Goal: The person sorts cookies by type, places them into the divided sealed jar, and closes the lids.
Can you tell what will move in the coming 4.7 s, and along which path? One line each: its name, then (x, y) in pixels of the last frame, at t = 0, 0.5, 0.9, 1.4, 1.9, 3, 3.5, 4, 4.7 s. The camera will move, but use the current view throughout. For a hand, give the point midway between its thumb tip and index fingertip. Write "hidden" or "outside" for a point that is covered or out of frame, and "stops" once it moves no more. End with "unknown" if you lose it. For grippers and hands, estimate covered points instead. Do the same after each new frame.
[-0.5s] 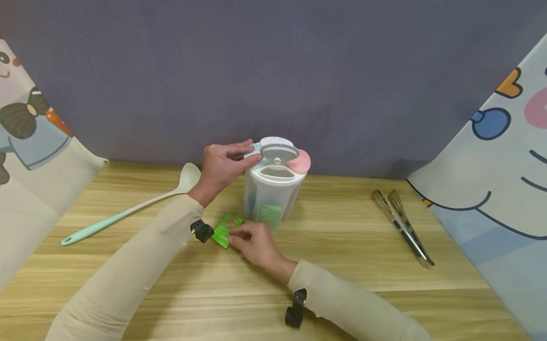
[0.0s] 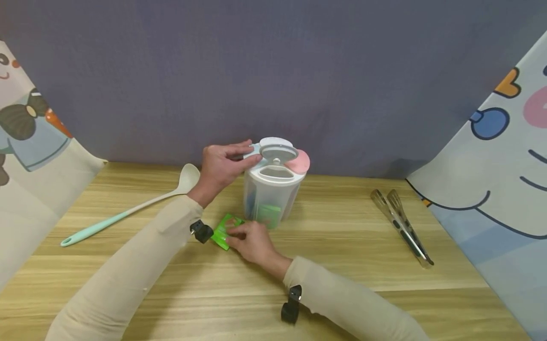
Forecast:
green cookie packet: (227, 231) (237, 249) (238, 252) (238, 253) (235, 255) (276, 230) (295, 195) (300, 165) (284, 163)
right hand: (227, 238) (241, 258) (245, 241) (251, 244) (254, 249) (291, 214) (314, 180) (321, 151) (305, 155)

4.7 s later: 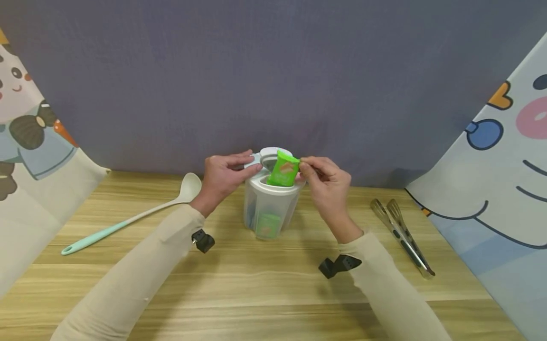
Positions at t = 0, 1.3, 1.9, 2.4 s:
green cookie packet: (284, 170) (272, 213) stops

